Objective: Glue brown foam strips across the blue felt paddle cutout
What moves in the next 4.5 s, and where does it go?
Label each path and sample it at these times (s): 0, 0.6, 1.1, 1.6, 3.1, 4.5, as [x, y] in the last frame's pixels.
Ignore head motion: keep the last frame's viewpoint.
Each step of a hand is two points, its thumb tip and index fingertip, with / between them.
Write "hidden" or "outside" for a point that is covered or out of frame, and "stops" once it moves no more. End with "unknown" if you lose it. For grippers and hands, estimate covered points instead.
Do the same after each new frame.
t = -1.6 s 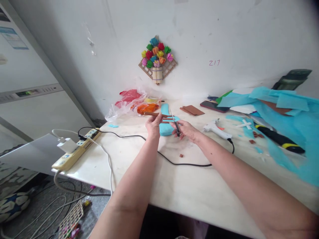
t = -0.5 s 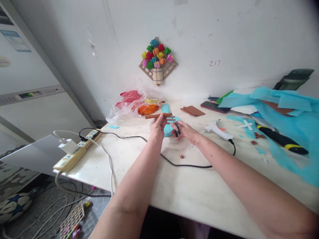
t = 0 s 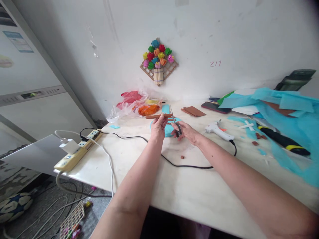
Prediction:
black-handled scissors: [176, 125] [175, 125] [175, 124] [176, 125] [190, 127] [190, 122]
bunch of brown foam strips: [159, 116] [159, 117] [161, 118] [161, 118] [164, 122] [167, 122]
left hand: [163, 115]/[162, 115] [164, 115]/[164, 116] [165, 115]/[165, 117] [165, 115]/[166, 116] [169, 125]/[169, 125] [172, 124]/[172, 124]
right hand: [172, 124]/[171, 127] [172, 123]/[171, 127] [172, 122]/[173, 128] [171, 123]/[173, 127] [186, 130]/[191, 127] [176, 127]/[177, 127]

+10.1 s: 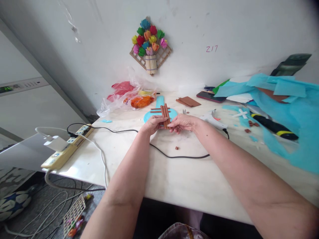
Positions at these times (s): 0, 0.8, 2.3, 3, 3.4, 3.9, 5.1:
black-handled scissors: [185, 112] [185, 112] [185, 112] [185, 112] [183, 118] [186, 103] [184, 112]
right hand: [167, 127]/[170, 128] [167, 127]/[169, 128] [164, 124]/[165, 126] [184, 122]/[184, 118] [182, 122]/[183, 117] [182, 107]/[184, 105] [174, 113]/[181, 118]

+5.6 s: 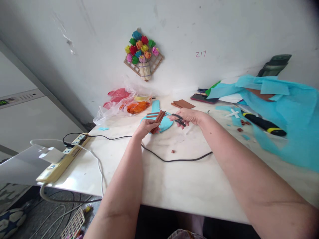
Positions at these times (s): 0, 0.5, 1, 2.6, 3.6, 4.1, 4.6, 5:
black-handled scissors: [175, 118] [175, 118] [175, 118] [179, 121] [174, 127] stops
bunch of brown foam strips: [158, 121] [157, 122] [157, 123] [152, 118] [149, 118] [149, 118] [146, 118] [142, 118]
brown foam strip: [153, 117] [153, 117] [153, 117] [153, 117] [153, 117] [153, 117] [157, 116] [158, 111]
left hand: [162, 123]/[160, 126] [162, 123]/[161, 125] [162, 124]/[160, 126] [156, 119]/[156, 120] [153, 117]/[153, 118] [153, 117]/[153, 118] [149, 116]/[149, 118] [146, 115]/[145, 118]
right hand: [167, 118]/[175, 123] [167, 119]/[176, 123] [167, 120]/[177, 121] [175, 124]/[179, 119] [167, 118]/[165, 118] [174, 112]/[174, 112] [168, 115]/[166, 116] [168, 116]/[166, 115]

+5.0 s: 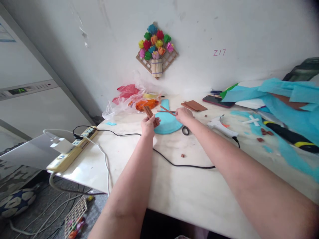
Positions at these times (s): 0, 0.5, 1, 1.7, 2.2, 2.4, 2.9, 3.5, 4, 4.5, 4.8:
black-handled scissors: [186, 129] [186, 129] [186, 129] [186, 129] [186, 129] [186, 129] [186, 129] [186, 129] [187, 128] [191, 114] [179, 114]
bunch of brown foam strips: [151, 116] [160, 115] [164, 115] [166, 115] [170, 117] [174, 119] [175, 120] [171, 120] [159, 117] [156, 116] [153, 114]
brown foam strip: [168, 111] [168, 115] [172, 116] hidden hidden hidden hidden hidden hidden hidden hidden
left hand: [156, 113]/[155, 116] [165, 113]/[165, 114] [170, 115]/[169, 115] [171, 116]/[170, 115] [175, 118]/[174, 117] [178, 121]/[178, 119] [179, 121]/[180, 120] [176, 119]/[176, 118] [162, 113]/[162, 113] [158, 112]/[158, 113] [154, 110]/[155, 109]
right hand: [178, 116]/[175, 115] [176, 125]/[176, 123] [176, 126]/[176, 125] [173, 128]/[175, 126] [175, 113]/[173, 114] [174, 112]/[173, 115] [175, 114]/[176, 115] [178, 113]/[178, 115] [187, 130]/[188, 125] [189, 119]/[190, 113] [174, 115]/[175, 114]

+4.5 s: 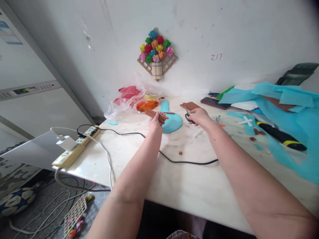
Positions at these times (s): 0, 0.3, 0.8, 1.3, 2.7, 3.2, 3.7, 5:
black-handled scissors: [188, 115] [177, 114] [167, 123] [168, 124] [170, 123] [174, 120] [191, 119] [191, 117]
bunch of brown foam strips: [156, 116] [153, 114] [150, 115] [152, 114] [156, 115] [158, 116] [166, 115] [156, 118]
left hand: [158, 113]/[158, 113] [154, 111]/[155, 110] [150, 110]/[153, 109] [153, 110]/[155, 110] [158, 112]/[159, 111] [161, 112]/[161, 110] [171, 112]/[171, 113] [158, 112]/[158, 115]
right hand: [187, 119]/[188, 114] [173, 115]/[174, 115] [161, 120]/[165, 124] [162, 117]/[166, 124] [162, 116]/[168, 123] [166, 116]/[170, 121] [187, 120]/[192, 120] [176, 114]/[175, 114]

